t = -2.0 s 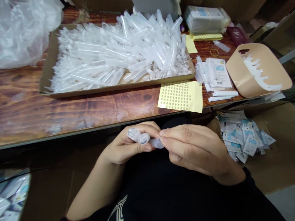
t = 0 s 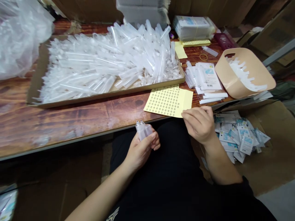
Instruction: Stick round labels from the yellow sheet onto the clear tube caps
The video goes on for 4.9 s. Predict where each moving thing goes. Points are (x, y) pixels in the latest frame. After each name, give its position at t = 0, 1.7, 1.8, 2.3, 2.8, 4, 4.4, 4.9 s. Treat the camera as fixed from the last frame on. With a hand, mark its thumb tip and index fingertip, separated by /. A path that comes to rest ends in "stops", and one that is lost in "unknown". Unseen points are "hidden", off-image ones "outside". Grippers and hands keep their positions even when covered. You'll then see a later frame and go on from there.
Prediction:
yellow sheet of round labels: (169, 102) (141, 112) (140, 112) (137, 111) (140, 111) (152, 91) (155, 102) (155, 102)
bunch of clear plastic tubes: (144, 131) (125, 142) (124, 142) (122, 144) (120, 138) (88, 118) (118, 126) (137, 129)
left hand: (158, 134)/(153, 133) (153, 134)/(138, 139) (152, 134)/(137, 140) (152, 135)/(137, 140) (150, 134)/(136, 138) (109, 103)/(118, 111) (117, 107)/(128, 113) (128, 115)/(144, 110)
right hand: (184, 116)/(181, 117) (162, 131)/(155, 135) (161, 132)/(155, 136) (160, 131)/(154, 136) (161, 126)/(157, 132) (157, 105)/(153, 108) (148, 145)/(141, 150) (141, 147)/(135, 150)

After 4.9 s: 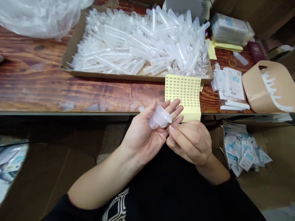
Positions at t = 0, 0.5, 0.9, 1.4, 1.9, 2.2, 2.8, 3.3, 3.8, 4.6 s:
yellow sheet of round labels: (183, 96) (183, 96) (183, 96) (183, 96) (183, 96) (183, 96) (183, 98) (171, 111) (170, 103) (161, 102)
bunch of clear plastic tubes: (159, 117) (160, 117) (160, 117) (158, 116) (159, 118) (158, 118) (142, 127) (150, 126) (147, 126) hidden
left hand: (156, 101)/(167, 101) (156, 102)/(169, 100) (157, 102)/(169, 99) (153, 102)/(167, 99) (158, 105)/(169, 101) (157, 105)/(166, 103) (158, 116)/(154, 124) (172, 126)/(161, 132) (169, 127)/(161, 132) unknown
right hand: (167, 135)/(165, 136) (163, 138)/(161, 138) (166, 135)/(160, 136) (163, 130)/(159, 129) (168, 134)/(157, 133) (172, 133)/(165, 135) (186, 119)/(183, 119) (185, 134)/(178, 133) (182, 128)/(180, 126) (179, 126)/(174, 127)

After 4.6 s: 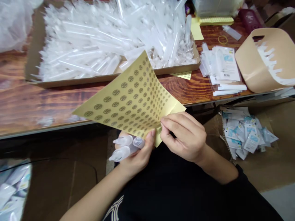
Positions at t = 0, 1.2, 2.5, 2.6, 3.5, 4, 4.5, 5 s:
yellow sheet of round labels: (136, 101) (138, 94) (153, 73) stops
bunch of clear plastic tubes: hidden (119, 130) (125, 117) (127, 116) (131, 115) (133, 112) (131, 111) (129, 114)
right hand: (164, 124)/(158, 126) (169, 117)/(164, 121) (129, 133)/(120, 135) (132, 132)/(124, 131) (129, 132)/(120, 130) (125, 131)/(119, 123) (122, 124)/(117, 118) (122, 133)/(130, 132)

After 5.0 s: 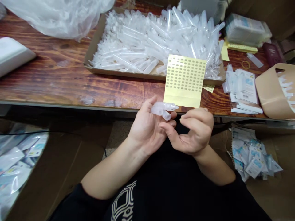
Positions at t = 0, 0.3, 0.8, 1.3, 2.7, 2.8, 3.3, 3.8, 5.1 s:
yellow sheet of round labels: (185, 81) (185, 81) (185, 81) (185, 81) (185, 81) (185, 81) (190, 83) (182, 92) (177, 94)
bunch of clear plastic tubes: (162, 110) (162, 109) (178, 111) (203, 116) hidden hidden hidden hidden hidden
left hand: (156, 99)/(172, 102) (154, 95)/(178, 99) (178, 92)/(182, 101) (204, 93)/(200, 89) (177, 77)/(164, 82) (174, 88)/(164, 89) (177, 98)/(168, 98) (165, 107)/(161, 107) (157, 114)/(157, 112)
right hand: (162, 124)/(173, 124) (168, 121)/(170, 116) (185, 124)/(183, 116) (216, 122)/(221, 117) (232, 99)/(233, 90) (213, 100)/(219, 87) (210, 97)/(217, 92) (205, 104)/(213, 100) (198, 108)/(204, 103)

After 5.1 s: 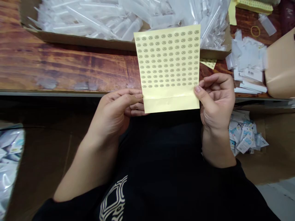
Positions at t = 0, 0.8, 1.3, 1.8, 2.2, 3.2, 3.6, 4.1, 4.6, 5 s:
yellow sheet of round labels: (169, 69) (170, 70) (169, 69) (168, 70) (168, 71) (167, 73) (166, 60) (159, 43) (160, 52) (161, 64)
left hand: (144, 97)/(146, 94) (144, 100)/(147, 95) (145, 100)/(148, 94) (150, 101)/(149, 93) (148, 107)/(149, 92) (145, 97)/(140, 94) (152, 98)/(149, 96) (158, 102)/(161, 95) (161, 103)/(163, 97) (161, 97)/(161, 100)
right hand: (196, 88)/(205, 81) (197, 87)/(204, 77) (196, 87)/(204, 78) (195, 87)/(202, 78) (195, 87)/(202, 78) (193, 89)/(204, 83) (169, 99)/(160, 98) (168, 102)/(159, 98) stops

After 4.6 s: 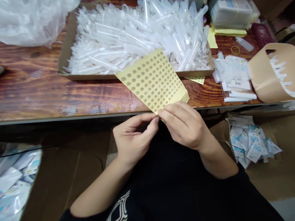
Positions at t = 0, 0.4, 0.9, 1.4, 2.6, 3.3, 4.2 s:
yellow sheet of round labels: (153, 83) (155, 89) (150, 90) (147, 88) (147, 91) (148, 91) (152, 94)
left hand: (158, 119)/(159, 115) (158, 114)/(158, 116) (161, 116)/(160, 117) (162, 115)/(156, 117) (165, 115)/(166, 115) (164, 115)/(166, 115) (167, 116)/(165, 117)
right hand: (163, 119)/(157, 117) (164, 119)/(157, 117) (166, 118)/(161, 120) (166, 117)/(159, 118) (169, 117)/(163, 119) (172, 114)/(166, 119) (178, 111)/(172, 115)

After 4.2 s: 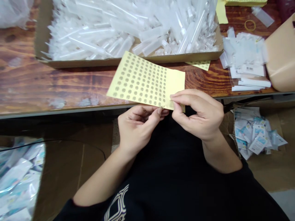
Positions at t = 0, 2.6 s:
yellow sheet of round labels: (146, 83) (167, 85)
left hand: (164, 109)/(162, 110) (136, 131)/(155, 131)
right hand: (177, 102)/(170, 107) (156, 149)/(152, 151)

